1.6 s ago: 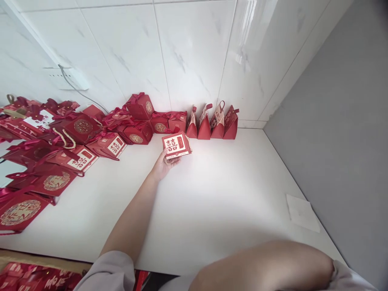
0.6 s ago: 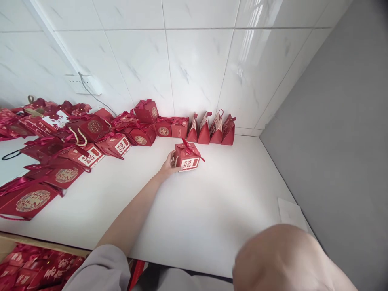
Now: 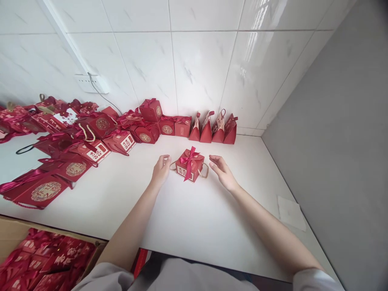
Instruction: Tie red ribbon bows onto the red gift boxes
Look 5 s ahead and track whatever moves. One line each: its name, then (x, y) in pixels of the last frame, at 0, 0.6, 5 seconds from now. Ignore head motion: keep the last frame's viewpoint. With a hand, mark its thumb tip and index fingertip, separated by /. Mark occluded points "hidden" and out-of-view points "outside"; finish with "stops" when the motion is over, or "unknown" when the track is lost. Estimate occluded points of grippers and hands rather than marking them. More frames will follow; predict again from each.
left hand: (170, 158)/(170, 157) (196, 162)/(178, 148) unknown
right hand: (210, 163)/(210, 158) (214, 168)/(212, 167) (213, 178)/(213, 178)

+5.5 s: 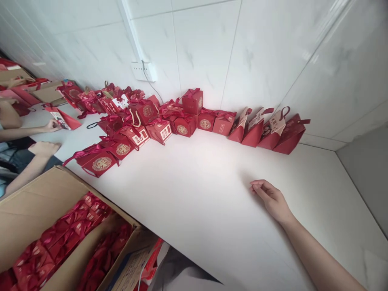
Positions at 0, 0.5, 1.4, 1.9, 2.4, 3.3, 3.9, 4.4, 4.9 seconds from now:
red gift box with red rope handles: (160, 131) (160, 131) (160, 128) (213, 166) (249, 206) (251, 203) (250, 201) (251, 200) (250, 192)
left hand: (132, 213)/(132, 208) (142, 157)/(137, 149) (162, 129)/(148, 121) (209, 178)/(203, 152) (225, 207)/(227, 196) (238, 184)/(231, 185) (234, 190)/(222, 195) (234, 192)/(223, 198) (236, 199)/(228, 210)
right hand: (255, 185)/(251, 185) (253, 182)/(248, 183) (252, 181)/(247, 183) (254, 180)/(248, 181) (272, 176)/(253, 179) (256, 179)/(246, 174) (272, 194)/(249, 173) (265, 195)/(244, 172) (269, 191)/(250, 164)

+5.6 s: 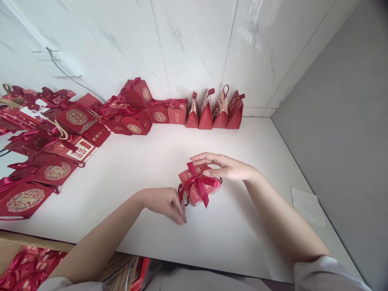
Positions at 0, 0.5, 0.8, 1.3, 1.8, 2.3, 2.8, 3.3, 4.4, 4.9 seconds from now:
red gift box with red rope handles: (199, 184) (194, 185) (193, 185) (194, 186) (192, 187) (193, 186) (193, 184) (193, 184) (196, 185) (190, 170)
left hand: (182, 223)/(185, 224) (187, 172)/(189, 164) (192, 177)/(191, 169) (193, 179)/(192, 171) (192, 179)/(192, 172) (193, 180)/(191, 174) (191, 180)/(192, 172) (195, 178)/(193, 172) (179, 177)/(183, 165) (190, 183)/(191, 163)
right hand: (205, 173)/(192, 160) (196, 176)/(181, 161) (196, 173)/(182, 159) (198, 171)/(186, 167) (190, 175)/(183, 169) (196, 165)/(189, 155) (212, 190)/(202, 172) (209, 193)/(215, 187) (212, 172)/(217, 174) (208, 170)/(202, 166)

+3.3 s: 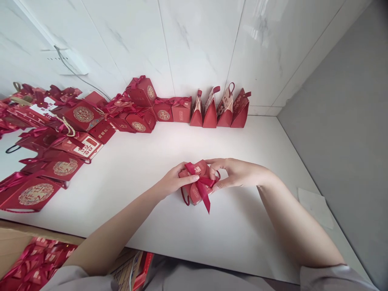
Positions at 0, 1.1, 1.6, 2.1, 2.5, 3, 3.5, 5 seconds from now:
red gift box with red rope handles: (198, 181) (200, 182) (194, 168) (193, 146) (198, 154) (196, 156) (194, 155) (187, 162)
left hand: (199, 176)/(197, 170) (184, 174)/(187, 162) (194, 181)/(195, 161) (193, 155)/(186, 136) (193, 163)/(184, 136) (191, 163)/(184, 138) (190, 165)/(181, 138) (159, 165)/(170, 157)
right hand: (214, 191)/(220, 185) (217, 170)/(222, 172) (213, 168)/(206, 163) (202, 167)/(209, 136) (201, 166)/(213, 135) (200, 165)/(210, 137) (200, 166)/(208, 138) (223, 146)/(211, 145)

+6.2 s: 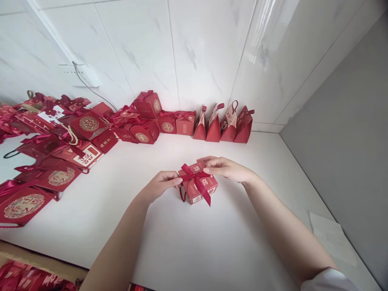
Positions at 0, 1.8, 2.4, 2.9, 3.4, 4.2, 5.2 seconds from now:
red gift box with red rope handles: (198, 182) (197, 164) (199, 153) (199, 151) (200, 151) (184, 156) (193, 153)
left hand: (182, 179)/(175, 188) (190, 177)/(188, 159) (188, 156)/(194, 150) (186, 155)/(193, 151) (187, 154)/(194, 154) (175, 151)/(187, 148) (176, 154)/(184, 148)
right hand: (204, 170)/(207, 179) (211, 172)/(203, 156) (211, 164)/(210, 149) (212, 164)/(211, 150) (212, 163)/(212, 151) stops

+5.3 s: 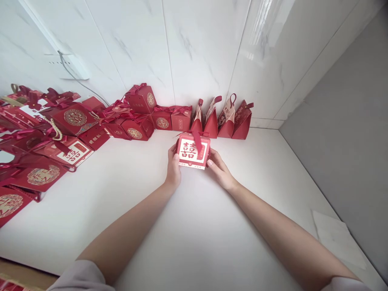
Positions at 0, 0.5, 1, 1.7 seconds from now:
red gift box with red rope handles: (193, 150) (203, 146) (206, 146) (193, 145)
left hand: (177, 152)/(179, 144) (202, 173)/(188, 145) (203, 174)/(198, 151) (183, 149)/(185, 147)
right hand: (208, 161)/(205, 148) (215, 152)/(203, 152) (219, 149)/(207, 152) (206, 161)/(208, 145)

